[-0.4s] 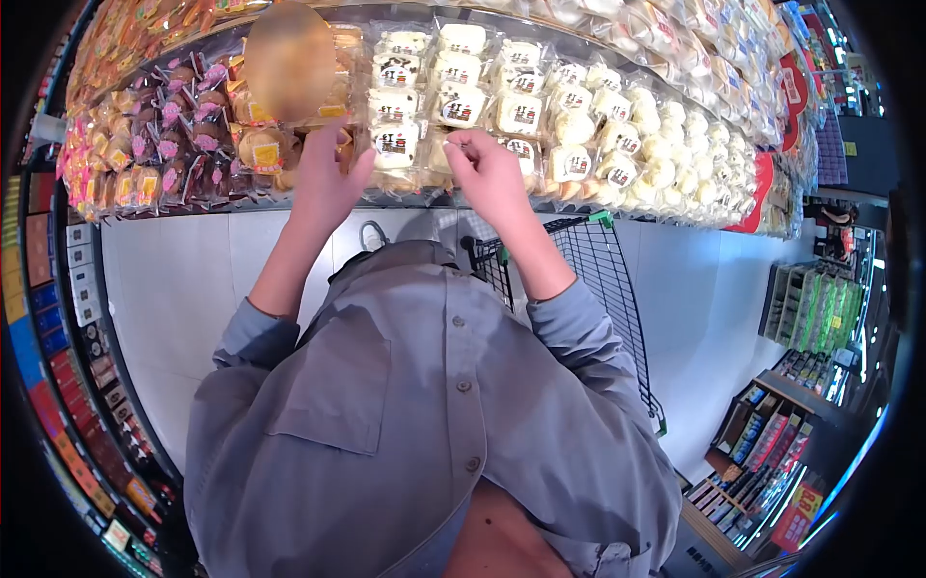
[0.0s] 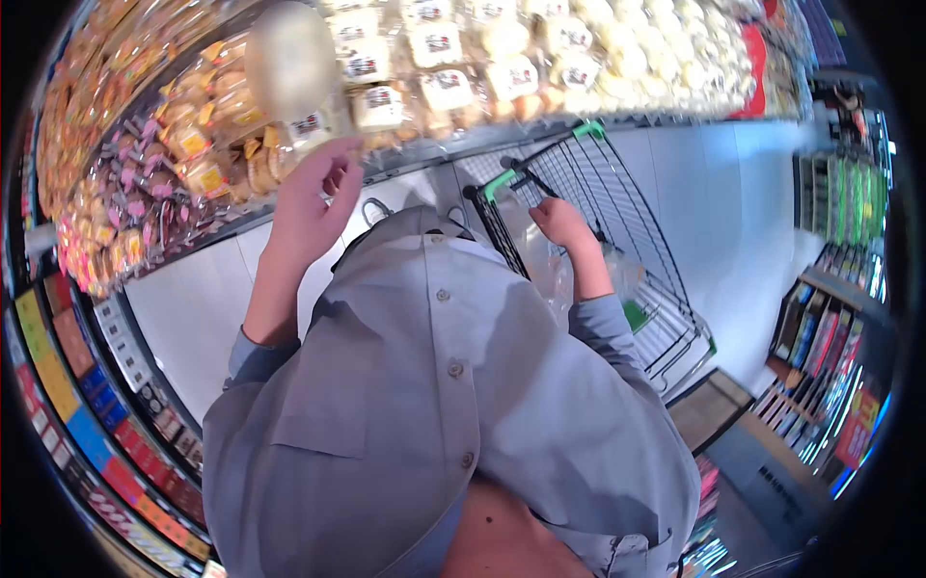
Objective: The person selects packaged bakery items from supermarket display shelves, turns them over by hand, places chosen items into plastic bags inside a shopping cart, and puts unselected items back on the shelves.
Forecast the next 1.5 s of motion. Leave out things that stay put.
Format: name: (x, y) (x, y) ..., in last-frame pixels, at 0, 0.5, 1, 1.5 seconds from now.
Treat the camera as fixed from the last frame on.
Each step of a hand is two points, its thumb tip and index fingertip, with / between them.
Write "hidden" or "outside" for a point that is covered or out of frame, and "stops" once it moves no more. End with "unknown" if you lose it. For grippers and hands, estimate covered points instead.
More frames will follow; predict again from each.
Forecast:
clear plastic bag: (524, 238) (532, 223) (553, 229) (548, 227)
left hand: (356, 177)/(351, 134) (540, 246)/(542, 225) (548, 255)/(554, 243) (571, 276)/(585, 267)
right hand: (531, 209)/(537, 211) (528, 252)/(523, 244) (533, 246)/(527, 242) (529, 254)/(527, 249)

